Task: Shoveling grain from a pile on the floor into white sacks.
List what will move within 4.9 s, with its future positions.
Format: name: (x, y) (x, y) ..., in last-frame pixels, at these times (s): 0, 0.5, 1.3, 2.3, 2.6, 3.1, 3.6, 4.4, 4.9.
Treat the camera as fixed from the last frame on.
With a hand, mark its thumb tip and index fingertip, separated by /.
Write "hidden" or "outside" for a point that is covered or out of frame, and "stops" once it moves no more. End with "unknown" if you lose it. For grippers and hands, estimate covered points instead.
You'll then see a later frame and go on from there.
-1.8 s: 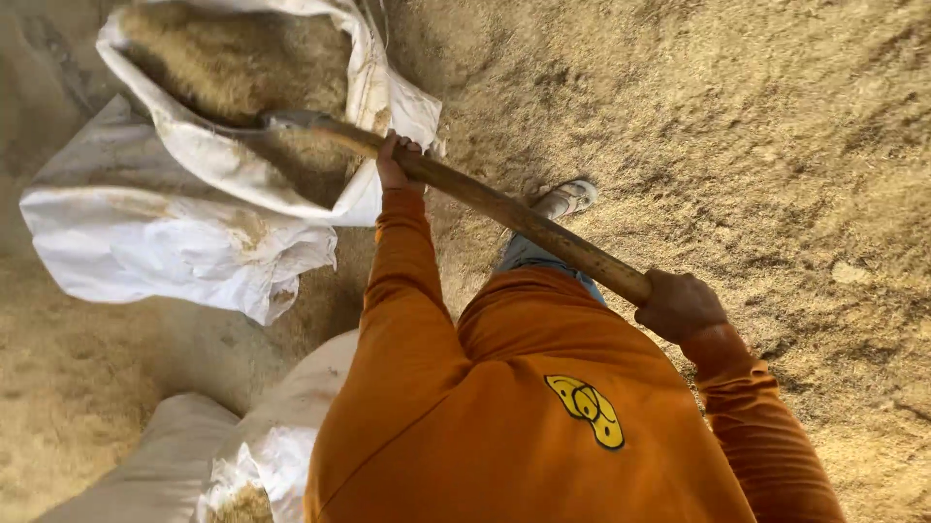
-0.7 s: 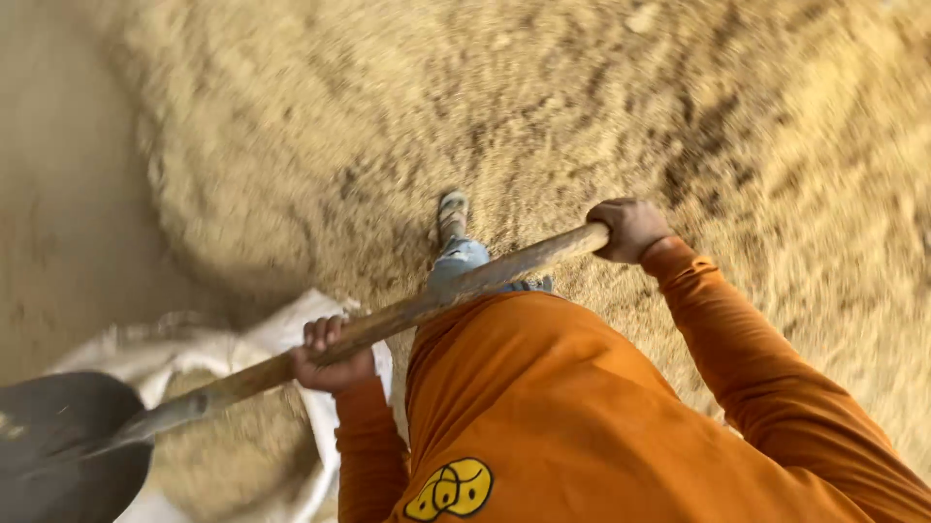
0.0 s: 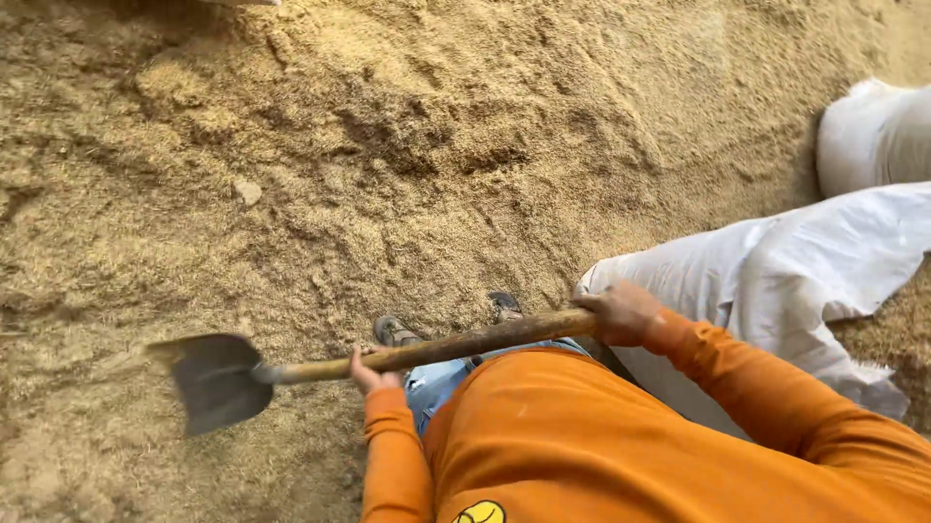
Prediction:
wooden-handled metal shovel: (378, 362) (416, 234) (357, 230) (317, 179) (327, 195) (316, 261) (322, 366) (420, 461) (410, 470)
left hand: (356, 344)/(361, 349) (430, 213)/(431, 223) (380, 200)/(380, 214) (326, 154)/(327, 170) (344, 172)/(347, 182) (324, 233)/(335, 234) (321, 322)/(327, 313) (399, 467)/(402, 457) (384, 479)/(391, 473)
right hand: (595, 322)/(589, 313) (613, 339)/(621, 327) (577, 315)/(581, 297) (550, 263)/(551, 237) (561, 246)/(564, 225) (537, 158)/(543, 155) (458, 113)/(464, 108) (407, 231)/(409, 214) (472, 214)/(456, 206)

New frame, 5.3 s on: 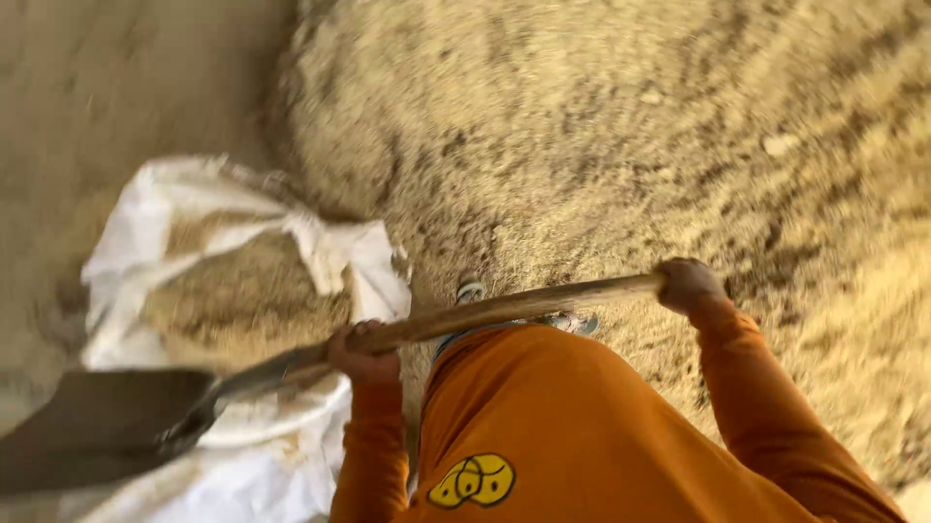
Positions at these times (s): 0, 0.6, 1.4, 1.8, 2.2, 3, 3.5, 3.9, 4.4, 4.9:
wooden-handled metal shovel: (342, 347) (481, 220) (666, 283) (662, 228) (727, 62) (716, 58) (692, 138) (613, 184) (494, 235) (413, 306)
left hand: (342, 329)/(352, 334) (528, 229)/(530, 230) (691, 285)/(679, 291) (698, 226)/(685, 231) (756, 83)/(742, 89) (733, 67)/(718, 76) (717, 162)/(703, 168) (640, 194)/(634, 202) (570, 222)/(572, 224) (438, 268)/(442, 267)
right hand: (661, 289)/(654, 281) (722, 372)/(720, 354) unknown

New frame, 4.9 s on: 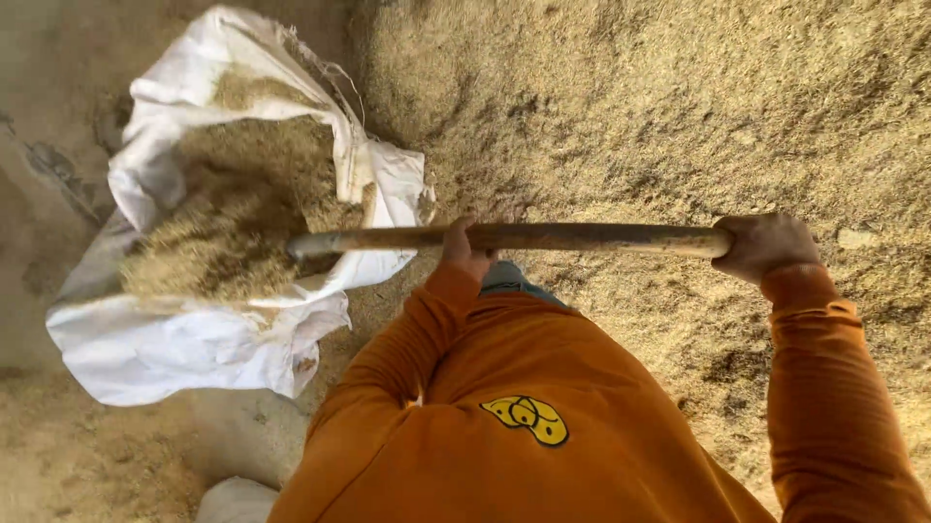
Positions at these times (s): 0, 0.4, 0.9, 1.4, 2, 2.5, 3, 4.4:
wooden-handled metal shovel: (429, 238) (425, 221) (462, 222) (446, 205) (474, 175) (619, 143) (681, 196) (800, 36)
left hand: (473, 217)/(478, 219) (401, 204)/(429, 204) (379, 199)/(387, 207) (424, 187)/(431, 192) (518, 178)/(522, 180) (671, 142)/(661, 151) (712, 211)/(700, 219) (805, 38)/(792, 46)
right hand: (714, 256)/(717, 247) (731, 291)/(717, 282) (705, 237)/(711, 228) (731, 290)/(728, 291) (709, 336)/(707, 327) (695, 475)/(711, 462) (625, 465)/(642, 471) (771, 272)/(767, 279)

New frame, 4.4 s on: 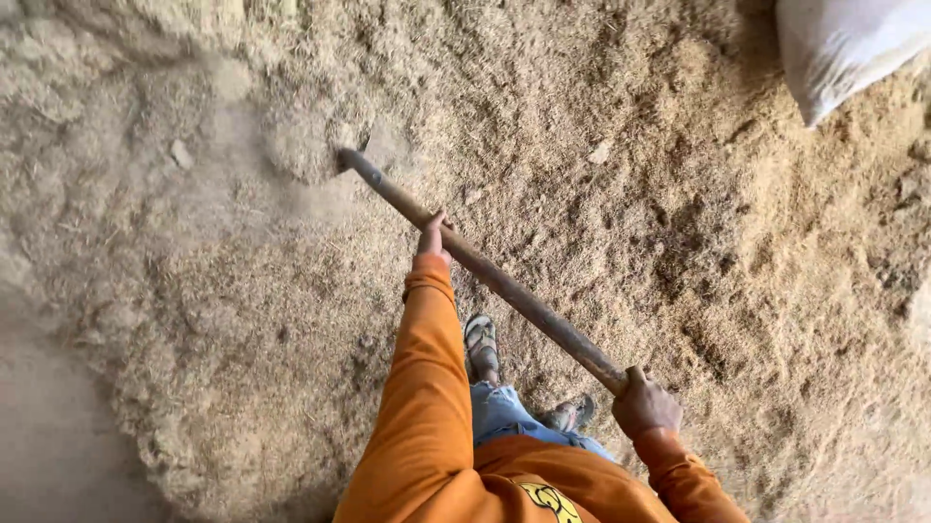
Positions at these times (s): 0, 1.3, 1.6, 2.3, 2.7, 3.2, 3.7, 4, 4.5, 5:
wooden-handled metal shovel: (439, 235) (382, 442) (357, 496) outside outside outside (492, 383) (541, 333) (504, 279) (485, 249)
left hand: (444, 211)/(444, 219) (409, 403)/(414, 411) (346, 491)/(365, 488) outside outside outside/(331, 506) (475, 357)/(478, 362) (537, 314)/(539, 319) (521, 270)/(519, 280) (517, 248)/(515, 256)
right hand: (623, 383)/(628, 381) (663, 337)/(665, 324) (629, 306)/(652, 298) (590, 389)/(608, 369) (627, 375)/(632, 372) (656, 437)/(662, 433) (727, 464)/(733, 455) (766, 480)/(770, 455) (650, 390)/(648, 378) (633, 374)/(638, 361)

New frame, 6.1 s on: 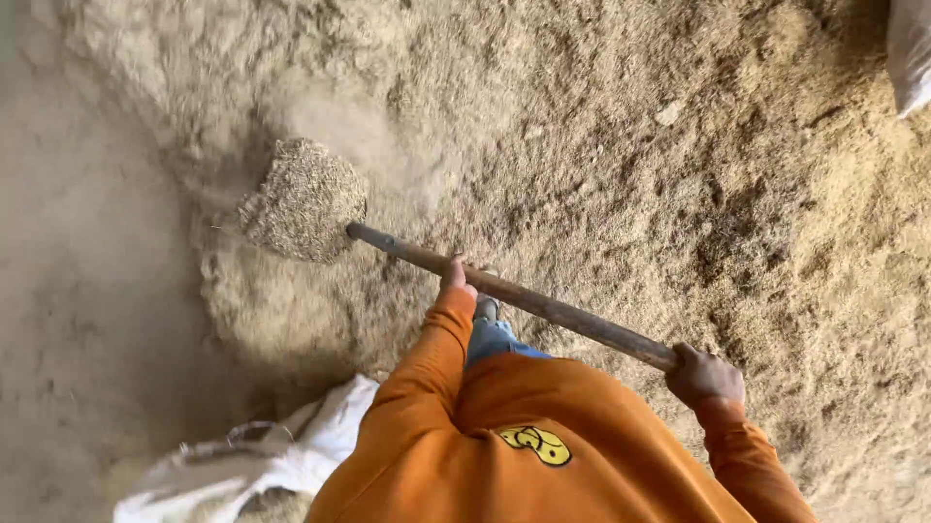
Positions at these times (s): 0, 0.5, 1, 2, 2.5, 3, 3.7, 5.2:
wooden-handled metal shovel: (454, 270) (397, 310) (390, 393) (386, 374) (376, 365) (479, 235) (526, 272) (490, 320)
open white woven sack: (255, 479) (255, 479) (255, 479) (255, 479) (255, 479) (255, 479) (269, 423) (231, 460)
left hand: (462, 249)/(462, 254) (419, 285)/(424, 290) (395, 357)/(401, 353) (387, 353)/(392, 354) (367, 357)/(373, 366) (399, 285)/(416, 291) (385, 417)/(374, 430) (346, 495)/(357, 489)
right hand: (673, 354)/(674, 359) (674, 320)/(675, 299) (609, 271)/(628, 279) (652, 348)/(645, 328) (713, 324)/(703, 296) (763, 284)/(768, 269) (650, 346)/(679, 339) (604, 398)/(628, 401)

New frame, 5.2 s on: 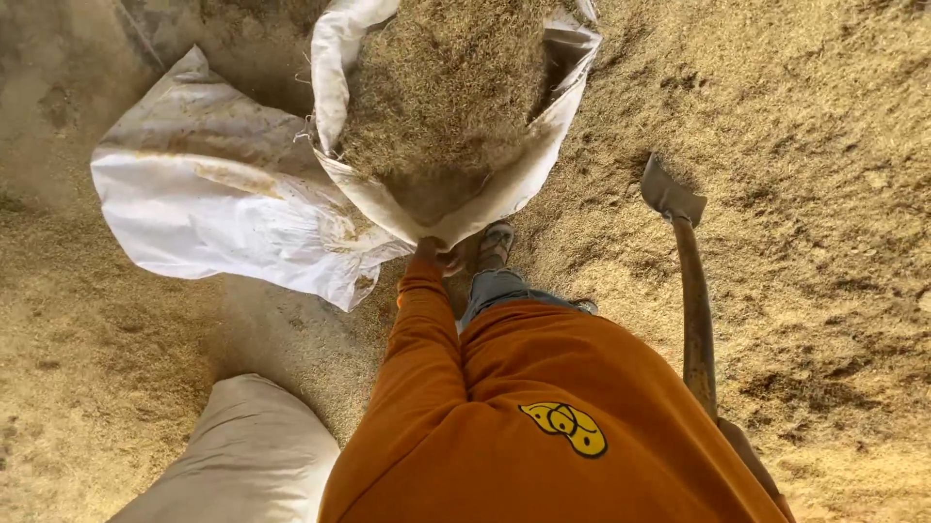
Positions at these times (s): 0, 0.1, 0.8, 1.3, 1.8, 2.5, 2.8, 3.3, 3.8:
wooden-handled metal shovel: (695, 302) (698, 309) (699, 310) (689, 285) (688, 290) (680, 280) (678, 285) (659, 282) (657, 271)
open white woven sack: (448, 105) (457, 106) (452, 122) (432, 128) (440, 125) (423, 126) (432, 95) (399, 54) (415, 38)
left hand: (432, 231)/(439, 238) (432, 222)/(439, 227) (414, 219)/(420, 222) (416, 207)/(420, 208) (399, 217)/(402, 218) (435, 238)/(393, 234) (362, 111)/(309, 79) (322, 16)/outside (345, 28)/outside
right hand: (714, 453)/(710, 465) (702, 452)/(698, 464) (684, 430)/(678, 441) (697, 408)/(693, 423) (686, 400)/(680, 405) (685, 403)/(679, 402) (680, 412)/(681, 409) (659, 413)/(673, 413) (647, 407)/(661, 409)

